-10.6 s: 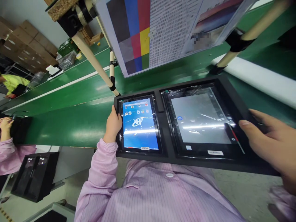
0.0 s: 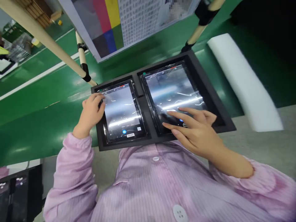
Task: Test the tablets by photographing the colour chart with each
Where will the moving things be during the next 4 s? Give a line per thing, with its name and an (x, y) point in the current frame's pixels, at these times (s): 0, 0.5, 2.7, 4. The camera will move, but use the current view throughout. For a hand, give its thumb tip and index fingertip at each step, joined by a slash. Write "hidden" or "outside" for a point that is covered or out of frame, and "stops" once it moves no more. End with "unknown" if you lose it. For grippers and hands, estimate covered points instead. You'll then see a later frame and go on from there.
black tablet: (122, 112) (122, 112) (156, 90) (133, 108)
left hand: (103, 103)/(106, 99) (108, 89)/(109, 85) (141, 126)/(108, 121) (98, 135)/(95, 113)
right hand: (176, 128)/(166, 125) (196, 125)/(182, 120) (200, 88)/(174, 98) (208, 85)/(153, 78)

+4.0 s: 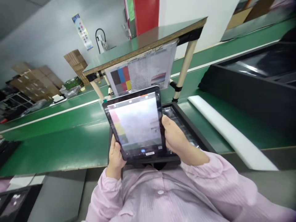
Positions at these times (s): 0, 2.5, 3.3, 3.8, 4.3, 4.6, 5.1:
black tablet: (137, 126) (119, 138) stops
black tablet: (178, 123) (147, 123) (150, 117) stops
left hand: (114, 141)/(114, 129) (146, 146)/(122, 135) (146, 144)/(123, 132) stops
right hand: (162, 115)/(147, 113) (168, 123)/(160, 131) (167, 120)/(158, 125) (168, 122)/(160, 125) unknown

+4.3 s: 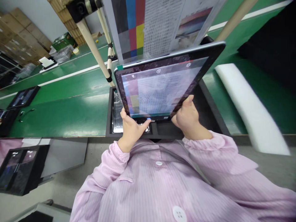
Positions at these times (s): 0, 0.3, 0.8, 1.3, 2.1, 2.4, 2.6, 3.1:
black tablet: (161, 87) (161, 87) (159, 89) (157, 102) (183, 106) (179, 105) stops
left hand: (148, 119)/(123, 106) (148, 119)/(123, 106) (149, 119)/(123, 106) (126, 111)/(121, 100) (160, 102)/(158, 98) (158, 112)/(154, 98) (136, 114)/(140, 108) (125, 113)/(126, 107)

